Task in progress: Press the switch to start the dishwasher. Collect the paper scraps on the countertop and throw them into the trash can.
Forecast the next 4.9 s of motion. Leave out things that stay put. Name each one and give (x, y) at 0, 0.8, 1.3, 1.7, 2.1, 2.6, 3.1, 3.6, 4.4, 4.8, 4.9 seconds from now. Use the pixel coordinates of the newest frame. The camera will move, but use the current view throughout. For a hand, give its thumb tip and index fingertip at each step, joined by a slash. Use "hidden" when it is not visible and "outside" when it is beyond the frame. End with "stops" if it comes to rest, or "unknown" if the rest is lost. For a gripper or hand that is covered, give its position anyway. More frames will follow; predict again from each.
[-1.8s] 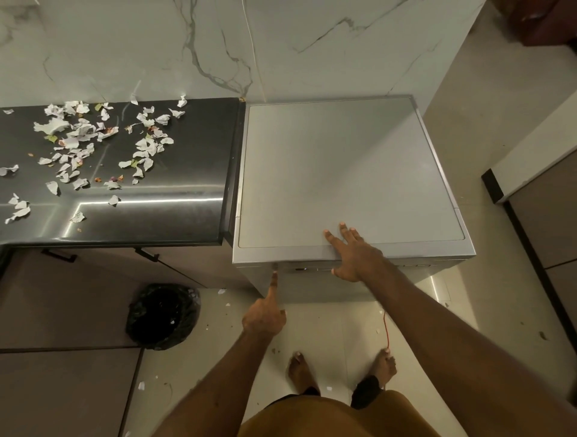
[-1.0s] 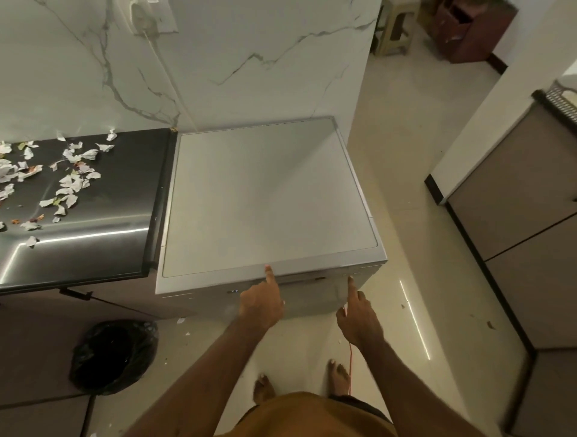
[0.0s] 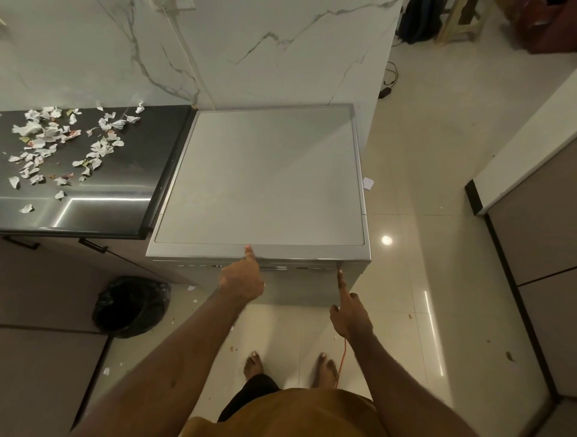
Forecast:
left hand: (261, 281)/(245, 242) (255, 279)/(243, 244) (256, 277)/(244, 243) (256, 277)/(244, 243) (258, 278)/(244, 244) (251, 275)/(242, 252) (216, 266)/(199, 240) (142, 263)/(122, 237) (49, 257)/(31, 237) (2, 247)/outside outside
right hand: (334, 303)/(341, 271) (302, 255)/(303, 242) (303, 255)/(304, 240) (302, 255)/(304, 239) (302, 256)/(303, 241) (299, 253)/(303, 242) (251, 248)/(258, 228) (163, 245)/(172, 222) (67, 232)/(74, 215) (21, 217)/(20, 201) (4, 230)/outside

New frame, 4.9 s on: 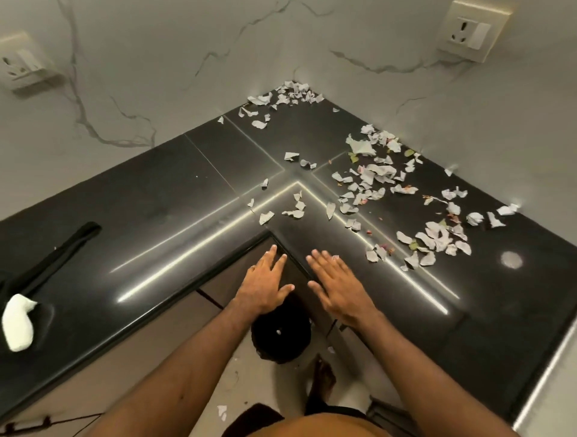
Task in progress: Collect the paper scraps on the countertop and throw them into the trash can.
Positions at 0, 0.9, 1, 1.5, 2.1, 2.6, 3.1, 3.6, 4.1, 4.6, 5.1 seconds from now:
pile of torn white paper scraps: (379, 180) (379, 180) (377, 183) (374, 180) (377, 178) (368, 172) (371, 169) (369, 167) (361, 159) (356, 150) (359, 157)
left hand: (293, 285)/(282, 252) (213, 231)/(221, 214) (214, 223)/(221, 212) (232, 208)/(232, 205) (224, 211)/(232, 182) (234, 121)/(216, 119) (286, 127)/(293, 129) (273, 139)/(280, 138) (272, 139)/(268, 131) (269, 99)/(260, 92) (290, 99)/(293, 99)
right hand: (313, 282)/(312, 256) (225, 231)/(229, 212) (244, 216)/(254, 198) (242, 203)/(245, 186) (258, 171)/(270, 158) (254, 159)/(264, 147) (256, 159)/(265, 150) (297, 153)/(323, 153) (277, 141)/(289, 133) stops

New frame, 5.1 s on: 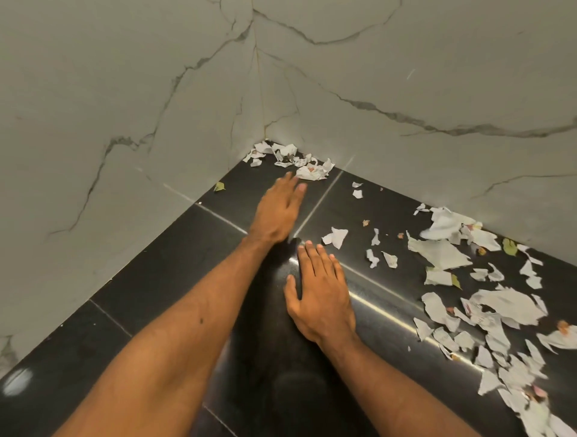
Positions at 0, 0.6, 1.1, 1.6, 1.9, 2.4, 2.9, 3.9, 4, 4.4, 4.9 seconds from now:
pile of torn white paper scraps: (482, 297) (457, 277) (457, 277) (457, 277) (447, 262) (457, 261) (457, 263) (464, 274) (460, 273) (464, 276) (464, 276)
left hand: (298, 191)/(292, 181) (271, 207)/(269, 204) (271, 206)/(253, 192) (261, 189)/(232, 178) (276, 162)/(254, 148) (350, 157)/(343, 170) (287, 155)/(267, 141) (327, 171)/(332, 178) (326, 176)/(336, 179) (322, 162)/(294, 154) (308, 172)/(328, 187)
right hand: (292, 277)/(305, 246) (271, 252)/(278, 225) (292, 233)/(320, 214) (277, 232)/(306, 210) (274, 233)/(302, 209) (270, 238)/(296, 207) (275, 232)/(303, 208) (276, 232)/(305, 211) (273, 232)/(302, 209) (276, 235)/(296, 204) (268, 235)/(294, 206)

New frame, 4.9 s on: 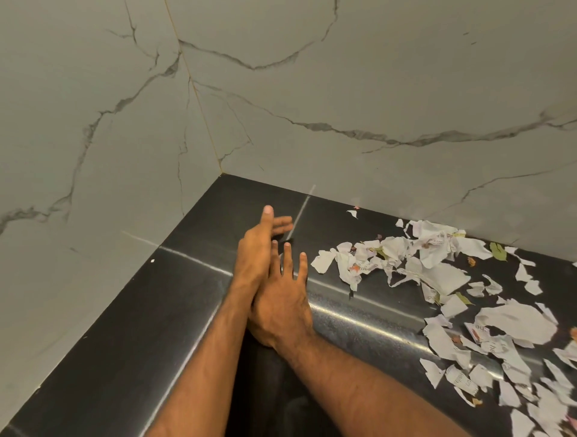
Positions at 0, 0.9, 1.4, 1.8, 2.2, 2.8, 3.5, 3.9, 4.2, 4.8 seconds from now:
pile of torn white paper scraps: (464, 302) (479, 308) (485, 321) (485, 321) (482, 325) (474, 320) (452, 316) (422, 308) (418, 310) (442, 328)
left hand: (268, 208)/(294, 220) (276, 252)/(280, 248) (284, 254)/(282, 247) (365, 325)/(365, 309) (427, 424)/(407, 373) (412, 412)/(404, 375) (504, 415)/(434, 387) (511, 415)/(440, 385) (509, 412)/(438, 381) (508, 410)/(435, 378)
right hand: (235, 287)/(261, 247) (335, 255)/(355, 236) (347, 406)/(353, 350) (351, 408)/(357, 351) outside/(372, 388) outside outside outside outside outside

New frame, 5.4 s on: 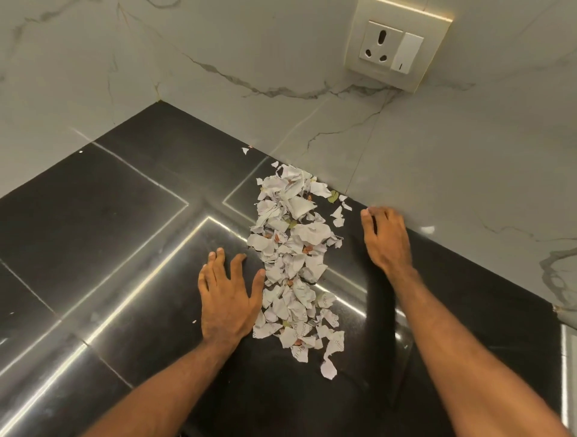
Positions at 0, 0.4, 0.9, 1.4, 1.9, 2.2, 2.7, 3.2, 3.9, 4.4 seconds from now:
pile of torn white paper scraps: (294, 261) (289, 265) (285, 272) (287, 276) (285, 282) (291, 281) (280, 277) (279, 287) (286, 313) (283, 338)
left hand: (260, 273)/(240, 258) (257, 269)/(241, 255) (243, 266)/(228, 256) (244, 262)/(221, 246) (246, 261)/(218, 238) (250, 261)/(217, 238) (244, 260)/(207, 238) (233, 260)/(195, 241) (238, 266)/(240, 254) (253, 359)/(230, 316)
right hand: (367, 212)/(370, 210) (325, 186)/(316, 190) (293, 219)/(279, 222) (263, 179)/(265, 168) (250, 189)/(243, 189) (227, 158)/(236, 147) (227, 201)/(228, 187) (207, 208)/(205, 206) (293, 276)/(284, 263) (314, 360)/(309, 323)

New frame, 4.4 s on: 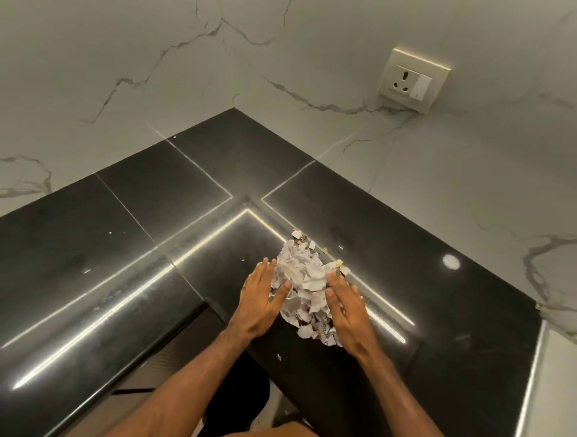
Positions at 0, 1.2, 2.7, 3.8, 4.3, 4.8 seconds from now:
pile of torn white paper scraps: (307, 287) (308, 291) (307, 273) stops
handful of white paper scraps: hidden hidden (316, 311) (204, 378) (207, 392) (228, 388)
left hand: (288, 281)/(273, 258) (297, 318)/(295, 305) (307, 308)/(310, 302) (190, 384)/(194, 372) (196, 401)/(201, 396) (217, 395)/(213, 380)
right hand: (330, 290)/(329, 271) (333, 330)/(349, 296) (324, 304)/(322, 311) (215, 382)/(211, 379) (220, 393)/(222, 385) (232, 381)/(235, 369)

